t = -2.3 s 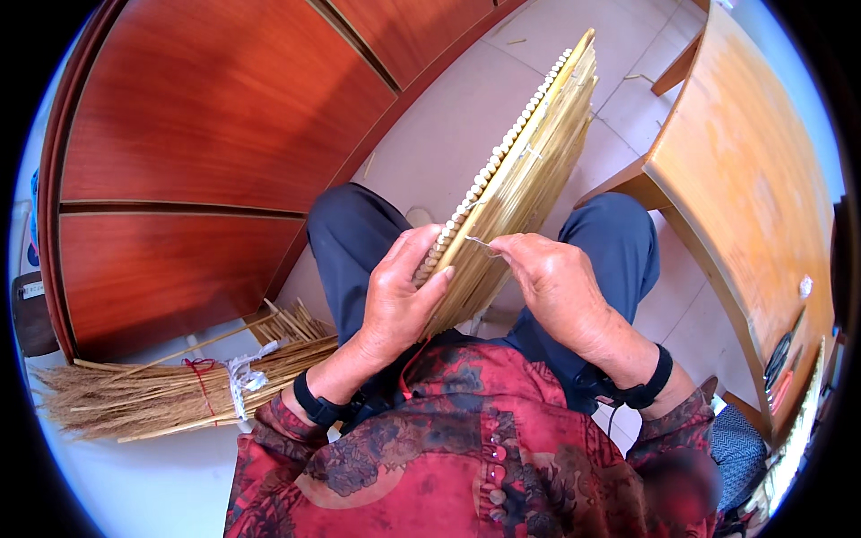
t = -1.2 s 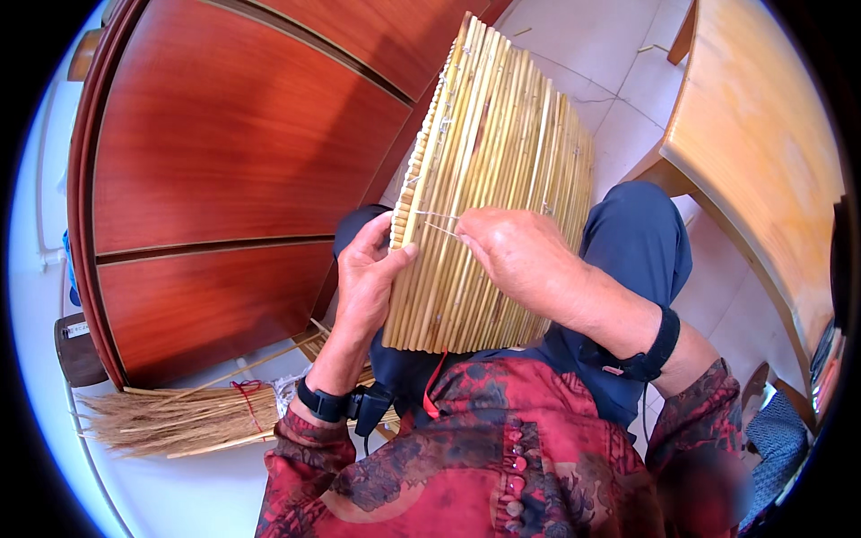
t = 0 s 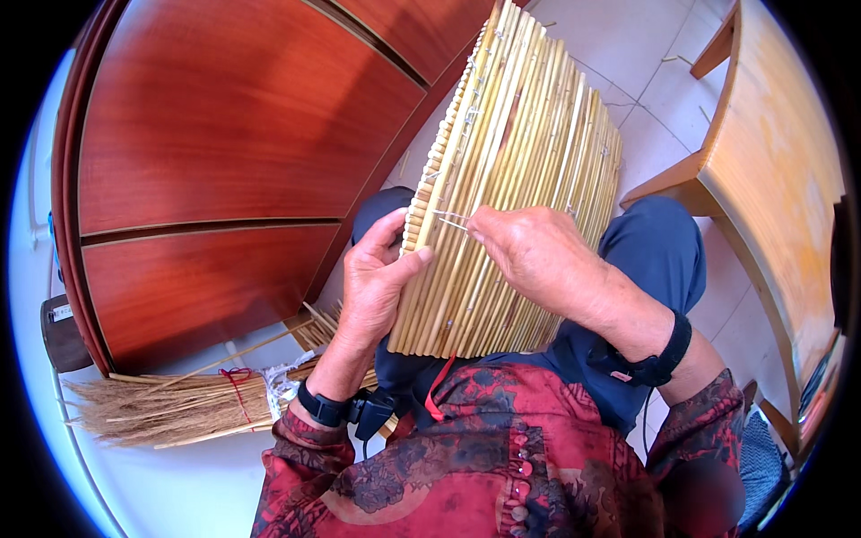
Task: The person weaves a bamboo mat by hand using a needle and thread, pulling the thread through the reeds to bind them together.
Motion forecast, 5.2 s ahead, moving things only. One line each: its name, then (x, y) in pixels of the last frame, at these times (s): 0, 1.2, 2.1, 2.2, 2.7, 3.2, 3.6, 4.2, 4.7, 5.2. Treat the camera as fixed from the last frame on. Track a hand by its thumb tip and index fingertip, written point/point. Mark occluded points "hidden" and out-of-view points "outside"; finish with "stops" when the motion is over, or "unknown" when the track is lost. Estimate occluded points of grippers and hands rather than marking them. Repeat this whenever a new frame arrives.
woven bamboo reed mat: (509, 182) (517, 185) (532, 200) (529, 197) (525, 193) (529, 193) (528, 193) (537, 196) (548, 198) (569, 201)
needle with white thread: (455, 223) (479, 235) (505, 248) (498, 253) (476, 233) (472, 231) (483, 239) (515, 245) (513, 247) (530, 246)
left hand: (430, 251)/(419, 208) (457, 261)/(442, 218) (468, 275)/(456, 231) (468, 271)/(455, 226) (450, 261)/(440, 220) (451, 260)/(439, 217) (459, 269)/(446, 226) (475, 266)/(460, 222) (488, 275)/(477, 232) (501, 274)/(494, 231)
right hand: (478, 237)/(484, 234) (510, 263)/(512, 254) (531, 264)/(534, 259) (528, 262)/(528, 258) (513, 251)/(508, 247) (502, 263)/(504, 258) (514, 265)/(515, 258) (558, 263)/(550, 258) (549, 265)/(537, 251) (568, 271)/(561, 261)

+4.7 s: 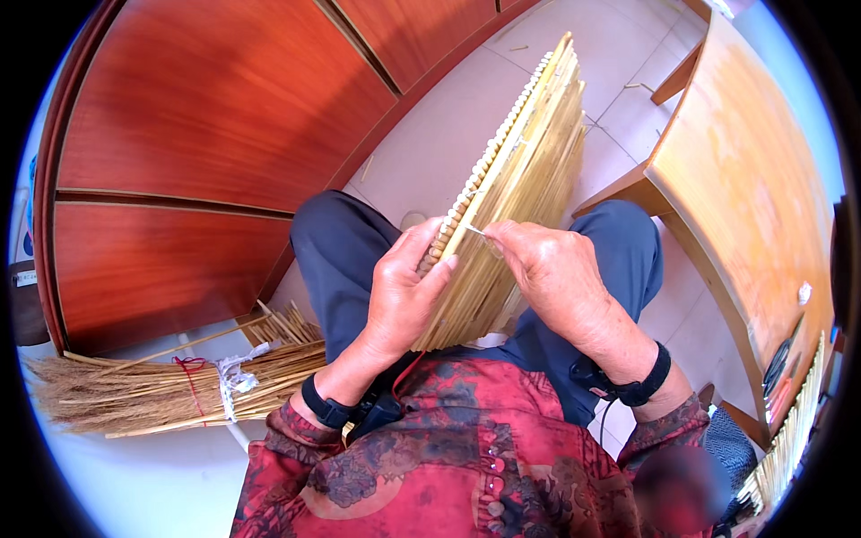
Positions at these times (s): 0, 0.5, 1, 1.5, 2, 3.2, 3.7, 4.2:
woven bamboo reed mat: (511, 192) (530, 195) (537, 193) (537, 196) (543, 198) (539, 195) (555, 196) hidden
needle with white thread: (478, 233) (494, 232) (499, 234) (505, 236) (512, 239) (502, 237) (518, 239) (517, 239)
left hand: (452, 260)/(443, 220) (464, 260)/(460, 219) (471, 263)/(469, 221) (476, 265)/(475, 223) (480, 268)/(482, 224) (484, 270)/(487, 223) (493, 271)/(492, 225) unknown
right hand: (511, 249)/(499, 238) (528, 255)/(522, 247) (531, 260)/(531, 252) (538, 252)/(532, 246) (548, 252)/(540, 247) (530, 255)/(527, 244) (547, 258)/(546, 248) (543, 254)/(546, 246)

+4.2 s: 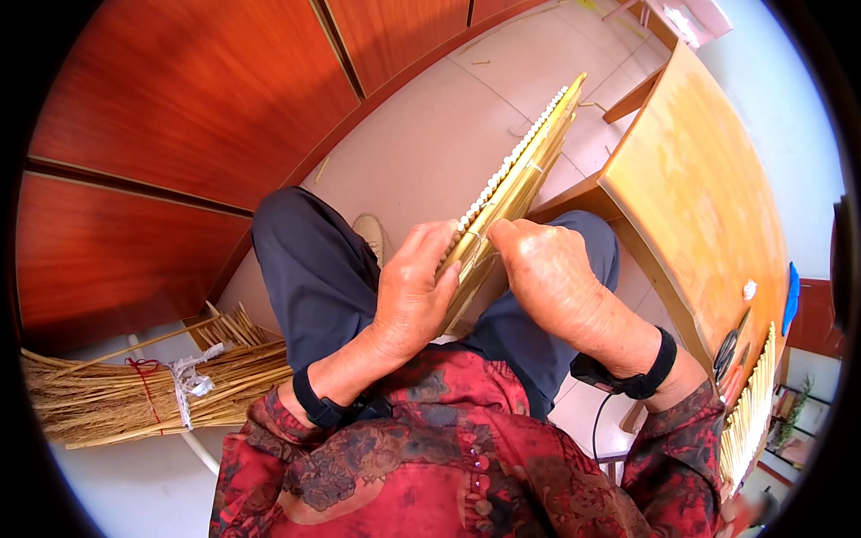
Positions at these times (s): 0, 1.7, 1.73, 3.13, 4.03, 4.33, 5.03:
woven bamboo reed mat: hidden (465, 190) (460, 188) (380, 288) (374, 281) (374, 284) (377, 291)
needle with white thread: (480, 237) (428, 225) (428, 222) (388, 288) (475, 149) (533, 173) (434, 195)
right hand: (505, 251)/(507, 244) (536, 166)/(533, 126) (532, 163)/(529, 120) (393, 289)/(397, 300) (535, 55)/(507, 66) outside (450, 171)/(449, 156)

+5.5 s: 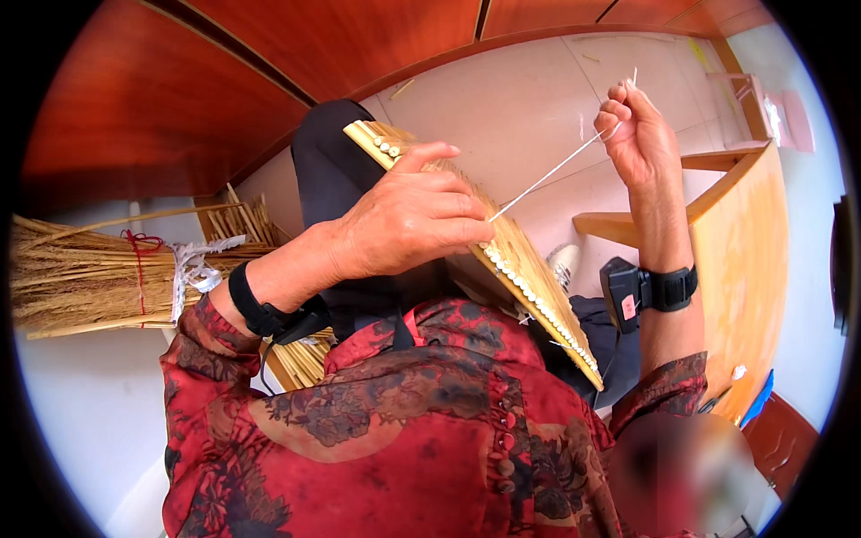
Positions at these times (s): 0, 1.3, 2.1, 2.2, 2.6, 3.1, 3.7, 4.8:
woven bamboo reed mat: (495, 245) (476, 208) (469, 200) (472, 197) (473, 199) (472, 199) (472, 201) (482, 222)
needle with white thread: (599, 134) (501, 226) (474, 236) (472, 235) (473, 237) (475, 237) (477, 240) (509, 212)
left hand: (463, 252)/(492, 234) (432, 236)/(455, 226) (437, 238)/(453, 233) (442, 233)/(457, 226) (433, 244)/(462, 235) (435, 247)/(461, 241) (433, 247)/(453, 246) (459, 213)/(488, 209)
right hand: (626, 79)/(620, 83) (519, 231)/(508, 240) (506, 247)/(485, 235) (507, 247)/(483, 232) (503, 248)/(478, 232) (503, 247)/(481, 231) (509, 244)/(487, 236) (537, 219)/(514, 207)

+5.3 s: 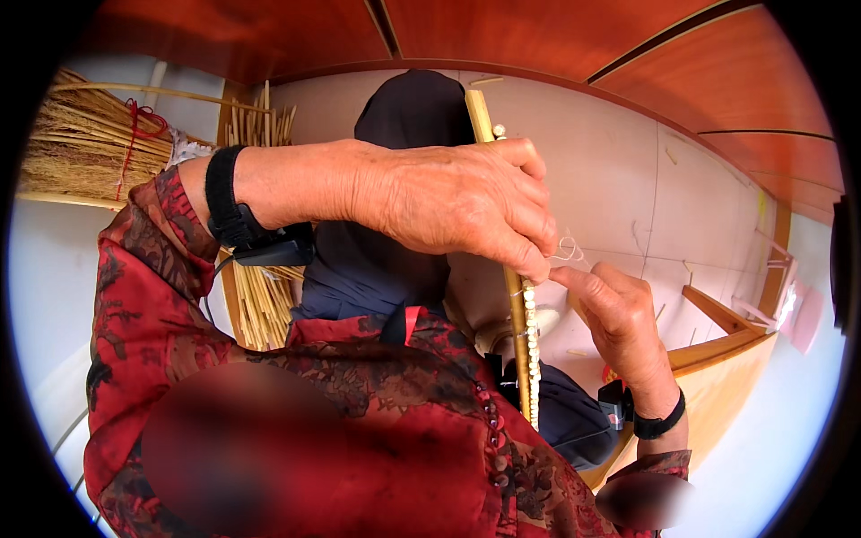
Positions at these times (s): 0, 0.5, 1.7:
right hand: (585, 294)/(557, 270) (585, 294)/(552, 266) (569, 283)/(548, 261)

